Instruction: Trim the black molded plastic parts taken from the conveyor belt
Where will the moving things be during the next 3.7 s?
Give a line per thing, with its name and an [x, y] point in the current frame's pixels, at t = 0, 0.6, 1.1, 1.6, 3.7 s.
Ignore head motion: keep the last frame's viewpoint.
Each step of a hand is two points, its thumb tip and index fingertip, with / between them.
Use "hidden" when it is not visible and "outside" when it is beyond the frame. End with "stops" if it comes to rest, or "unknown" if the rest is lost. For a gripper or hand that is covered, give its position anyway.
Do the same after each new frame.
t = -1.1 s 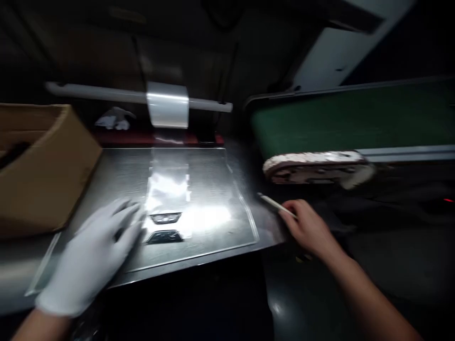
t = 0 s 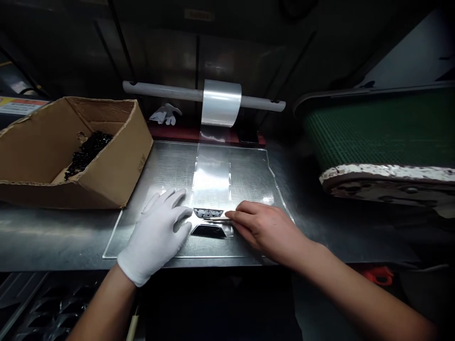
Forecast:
slim metal trimming knife: [229, 220] [340, 223] [347, 238] stops
black molded plastic part: [208, 231] [219, 234] [212, 234] [142, 276] hidden
left hand: [191, 220]/[195, 216] [214, 237]/[222, 233] [208, 235]/[211, 243] [143, 278]/[163, 272] [207, 211]/[211, 214]
right hand: [236, 221]/[227, 216] [349, 230]/[339, 218] [238, 225]/[226, 222] [211, 266]/[202, 263] [224, 301]/[217, 296]

